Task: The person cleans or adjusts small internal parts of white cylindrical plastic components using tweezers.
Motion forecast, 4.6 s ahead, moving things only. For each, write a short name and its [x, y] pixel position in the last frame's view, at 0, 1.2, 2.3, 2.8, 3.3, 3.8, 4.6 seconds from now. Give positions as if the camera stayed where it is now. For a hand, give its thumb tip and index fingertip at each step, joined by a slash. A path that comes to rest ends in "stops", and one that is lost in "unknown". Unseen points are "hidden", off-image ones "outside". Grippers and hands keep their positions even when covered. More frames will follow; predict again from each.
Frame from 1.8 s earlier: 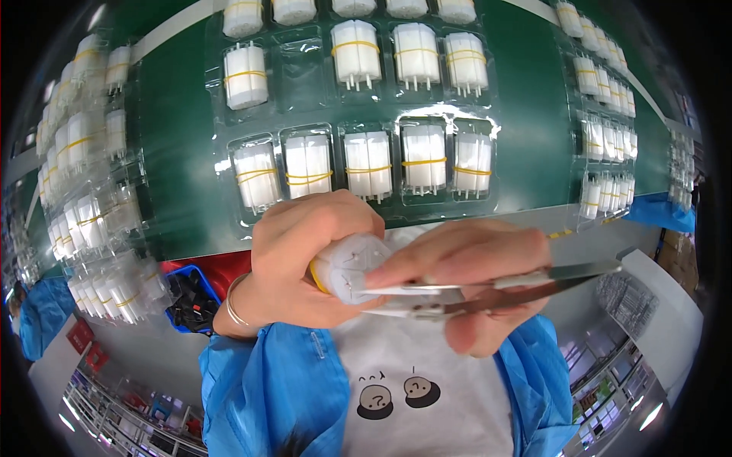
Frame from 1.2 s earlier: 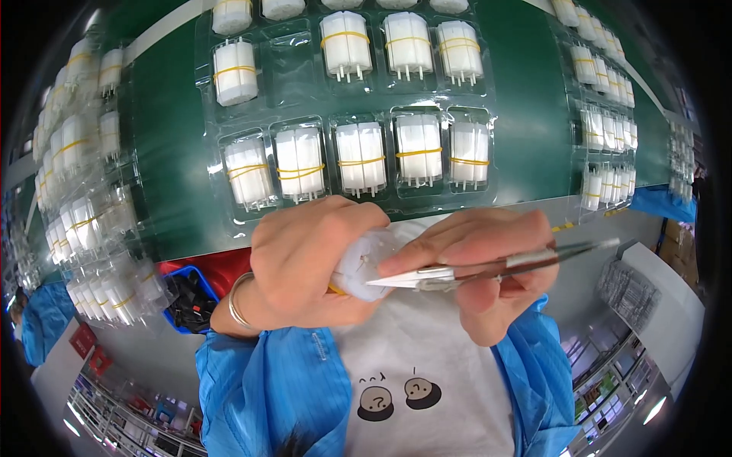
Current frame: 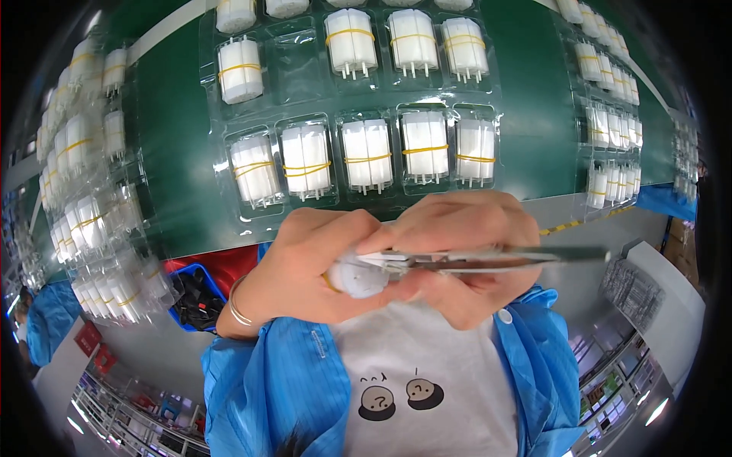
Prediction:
metal tweezers with white tips: [480, 259] [484, 270] [487, 284] [487, 295] [491, 288] [494, 271] [490, 275]
white cylindrical bundle with yellow band: [358, 272] [363, 266] [365, 286] [357, 283] [359, 279] [366, 271] [365, 292]
left hand: [392, 288]/[382, 248] [386, 275]/[381, 235] [402, 312]/[398, 265] [407, 292]/[378, 243] [406, 284]/[364, 236] [404, 289]/[390, 231] [410, 305]/[399, 266]
right hand: [406, 298]/[409, 243] [428, 312]/[415, 262] [414, 329]/[429, 261] [469, 372]/[464, 274] [478, 343]/[459, 268] [477, 313]/[433, 263] [452, 323]/[451, 258]

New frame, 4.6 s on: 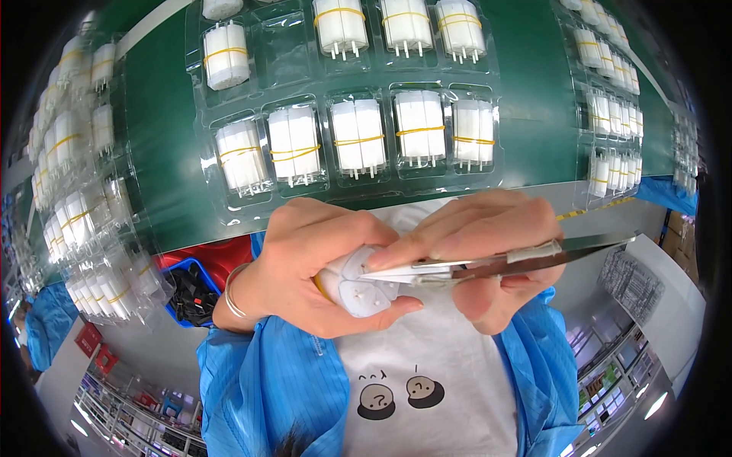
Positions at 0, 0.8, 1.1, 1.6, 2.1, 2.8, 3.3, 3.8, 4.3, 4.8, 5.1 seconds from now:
metal tweezers with white tips: [498, 263] [501, 276] [494, 261] [494, 257] [488, 257] [490, 276] [489, 281] [494, 279] [510, 268] [503, 276] [498, 275]
white cylindrical bundle with yellow band: [358, 282] [353, 264] [355, 261] [357, 264] [359, 288] [358, 291] [361, 299] [364, 294] [372, 271] [361, 268] [358, 265]
left hand: [407, 296]/[395, 254] [411, 285]/[375, 221] [401, 276]/[366, 219] [402, 283]/[393, 236] [393, 348]/[395, 288] [396, 338]/[390, 287] [401, 335]/[387, 289] [405, 323]/[389, 280] [409, 295]/[399, 239] [396, 293]/[384, 213] [401, 263]/[381, 226]
right hand: [454, 317]/[452, 243] [467, 357]/[455, 251] [471, 324]/[460, 245] [437, 323]/[431, 244] [445, 342]/[424, 265] [475, 353]/[460, 257] [473, 337]/[459, 258] [471, 335]/[450, 258] [482, 322]/[454, 236] [497, 354]/[479, 252] [487, 351]/[473, 248]

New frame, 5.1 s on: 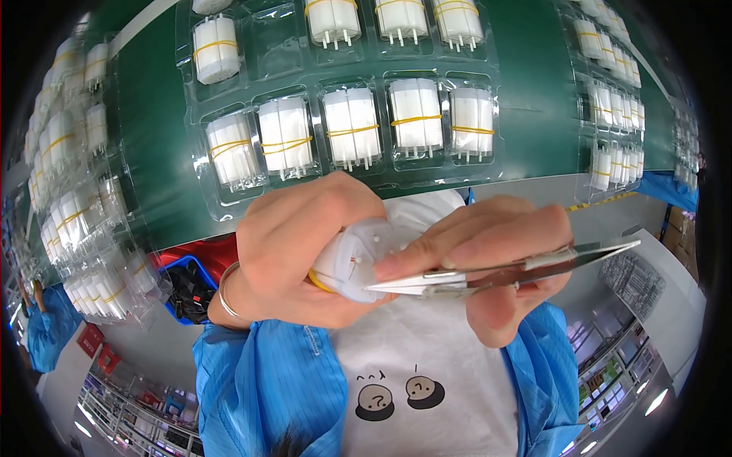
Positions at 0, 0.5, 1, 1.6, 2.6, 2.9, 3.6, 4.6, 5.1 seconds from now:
metal tweezers with white tips: [501, 272] [504, 289] [511, 281] [686, 277] [675, 238] [671, 226] [434, 296] [464, 276] [479, 268]
white cylindrical bundle with yellow band: [352, 260] [358, 292] [364, 291] [319, 103] [275, 38] stops
white cylindrical bundle with yellow band: [333, 17] [333, 17] [333, 17] [333, 17] [334, 33] [296, 227] [329, 271] [343, 297] [352, 275]
left hand: [397, 259]/[376, 219] [402, 314]/[398, 263] [396, 322]/[385, 278] [349, 122]/[329, 49] [374, 208]/outside [352, 296]/[336, 150] [366, 280]/[340, 230] [390, 306]/[373, 274] [387, 282]/[377, 248]
right hand: [488, 353]/[473, 242] [459, 368]/[462, 270] [428, 315]/[438, 268] [663, 381]/[639, 375] [672, 345]/[642, 361] [674, 322]/[646, 326] [402, 371]/[398, 265] [435, 365]/[415, 266] [394, 310]/[395, 246]

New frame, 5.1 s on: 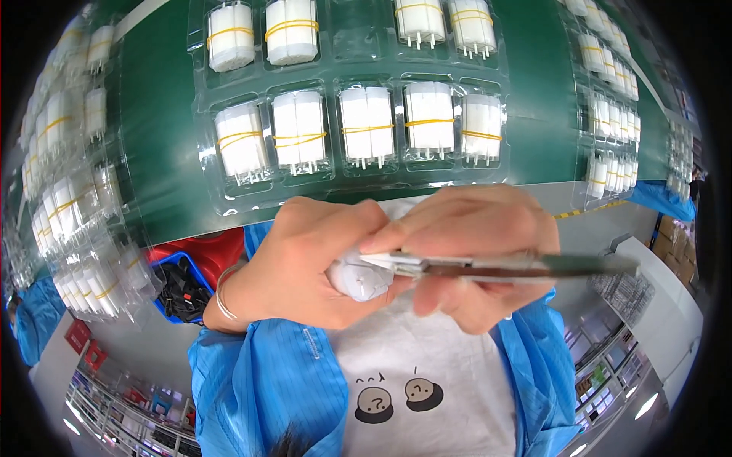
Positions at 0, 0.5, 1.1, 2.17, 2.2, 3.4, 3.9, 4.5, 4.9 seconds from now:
metal tweezers with white tips: [494, 266] [500, 270] [496, 262] [501, 226] [502, 224] [513, 240] [533, 242] [601, 447] outside
white cylindrical bundle with yellow band: [361, 274] [355, 262] [361, 248] [365, 281] [365, 281] [366, 295] [372, 327] outside outside
left hand: [395, 282]/[389, 247] [393, 265]/[369, 209] [370, 237]/[366, 210] [414, 307]/[389, 259] [413, 307]/[388, 259] [400, 360]/[420, 251] [401, 379]/[407, 317] [453, 448]/[483, 349] outside/[587, 408]
right hand: [410, 308]/[413, 244] [484, 374]/[467, 242] [458, 291]/[452, 229] [486, 299]/[462, 212] [487, 295]/[461, 207] [499, 305]/[456, 210] [571, 243]/[498, 225] outside/[586, 447] outside

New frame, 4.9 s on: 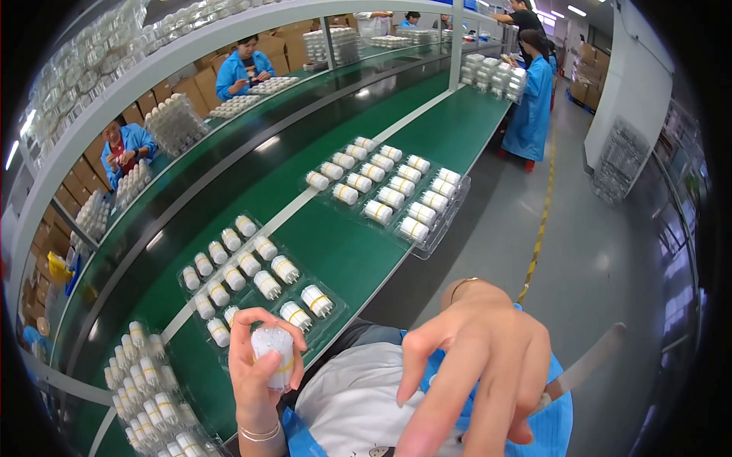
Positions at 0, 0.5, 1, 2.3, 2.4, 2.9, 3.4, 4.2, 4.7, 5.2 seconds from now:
metal tweezers with white tips: [566, 379] [570, 342] [550, 337] [218, 261] [214, 260] [216, 271] [208, 243] [209, 243] [227, 184] [231, 191]
white cylindrical bundle with yellow band: [273, 354] [262, 343] [222, 310] [141, 286] [142, 287] [142, 262] [157, 250] [173, 243] [205, 186] [210, 188]
left hand: [272, 350]/[267, 318] [262, 335]/[269, 315] [227, 308]/[211, 269] [139, 290]/[139, 257] [140, 293]/[140, 256] [129, 265]/[138, 227] [141, 249]/[154, 232] [139, 246]/[162, 220] [94, 374]/[94, 272] [77, 336]/[80, 256]
right hand: [552, 443]/[489, 426] [553, 422]/[502, 402] [535, 425]/[481, 394] [215, 281]/[213, 284] [210, 283]/[209, 283] [198, 299]/[199, 255] [189, 270]/[194, 236] [189, 268]/[184, 246] [210, 200]/[209, 189] [206, 215]/[213, 186]

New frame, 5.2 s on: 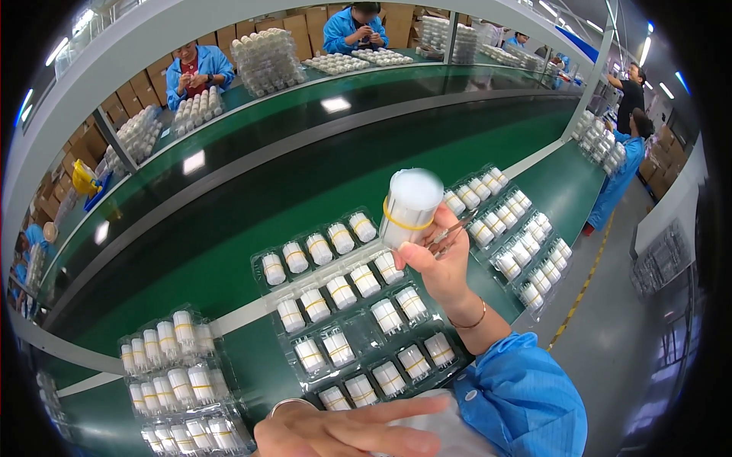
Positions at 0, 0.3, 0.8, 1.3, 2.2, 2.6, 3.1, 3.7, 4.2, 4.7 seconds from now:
metal tweezers with white tips: [448, 232] [447, 238] [446, 243] [444, 246] [440, 246] stops

